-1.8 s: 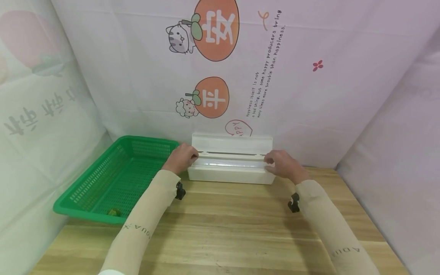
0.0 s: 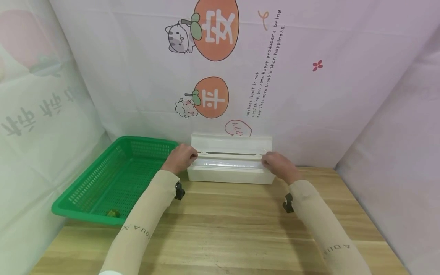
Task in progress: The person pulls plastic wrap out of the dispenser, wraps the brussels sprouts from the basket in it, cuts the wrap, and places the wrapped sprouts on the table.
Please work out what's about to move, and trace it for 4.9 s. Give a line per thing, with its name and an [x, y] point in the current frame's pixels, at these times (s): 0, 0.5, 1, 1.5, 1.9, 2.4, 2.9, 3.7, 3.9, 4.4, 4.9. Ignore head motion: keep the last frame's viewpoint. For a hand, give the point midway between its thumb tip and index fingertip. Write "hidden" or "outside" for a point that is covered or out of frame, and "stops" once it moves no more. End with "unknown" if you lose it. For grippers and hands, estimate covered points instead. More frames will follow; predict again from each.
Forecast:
left hand: [201, 158] [200, 159] [201, 159] [198, 158] [198, 157] [197, 156] [196, 154] [193, 151] [193, 150] [190, 152] [186, 160]
right hand: [270, 165] [269, 164] [270, 163] [270, 161] [270, 161] [272, 159] [275, 157] [279, 156] [282, 156] [287, 157] [291, 165]

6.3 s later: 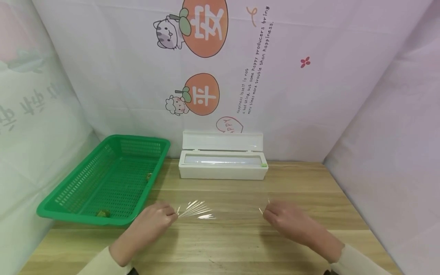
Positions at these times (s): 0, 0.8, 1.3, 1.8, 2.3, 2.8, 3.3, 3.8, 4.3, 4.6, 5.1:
left hand: [175, 217] [176, 220] [183, 220] [185, 220] [184, 221] [183, 218] [190, 215] [191, 212] [190, 200] [171, 176] [151, 163]
right hand: [274, 216] [268, 219] [264, 220] [261, 222] [262, 221] [266, 216] stops

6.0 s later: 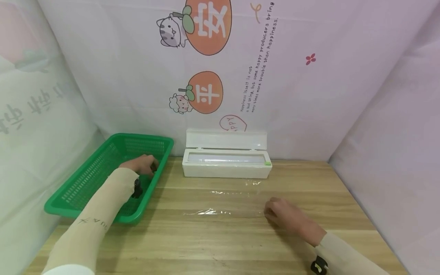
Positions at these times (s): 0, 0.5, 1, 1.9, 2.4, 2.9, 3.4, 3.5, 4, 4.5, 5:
green brussels sprout: [153, 169] [154, 168] [151, 167] [149, 149] [170, 151] [199, 165] [220, 184] [223, 189] [228, 198] [227, 202] [227, 202]
left hand: [160, 173] [161, 174] [159, 172] [157, 153] [178, 155] [206, 169] [226, 188] [229, 192] [235, 202] stops

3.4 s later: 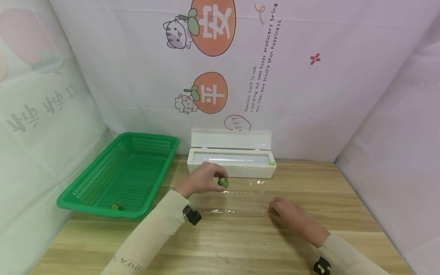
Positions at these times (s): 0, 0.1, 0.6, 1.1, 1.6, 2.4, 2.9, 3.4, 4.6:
green brussels sprout: [223, 183] [226, 187] [232, 197] stops
left hand: [230, 187] [233, 191] [239, 201] [238, 204] [238, 203] [217, 200] [207, 212] [201, 217] [199, 215]

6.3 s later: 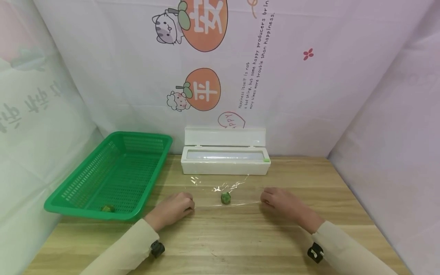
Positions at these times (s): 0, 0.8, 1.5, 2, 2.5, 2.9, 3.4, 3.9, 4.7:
clear plastic wrap sheet: [225, 189] [226, 186] [225, 184] [227, 185] [227, 183] [226, 181] stops
green brussels sprout: [225, 198] [225, 198] [225, 198] [223, 192] [224, 191] [225, 191] [224, 189] stops
left hand: [196, 211] [196, 196] [196, 192] [224, 194] [227, 193] [229, 193] [229, 192] stops
right hand: [268, 204] [268, 195] [264, 192] [264, 193] [254, 185] [235, 191] [231, 193] [230, 192] [232, 187]

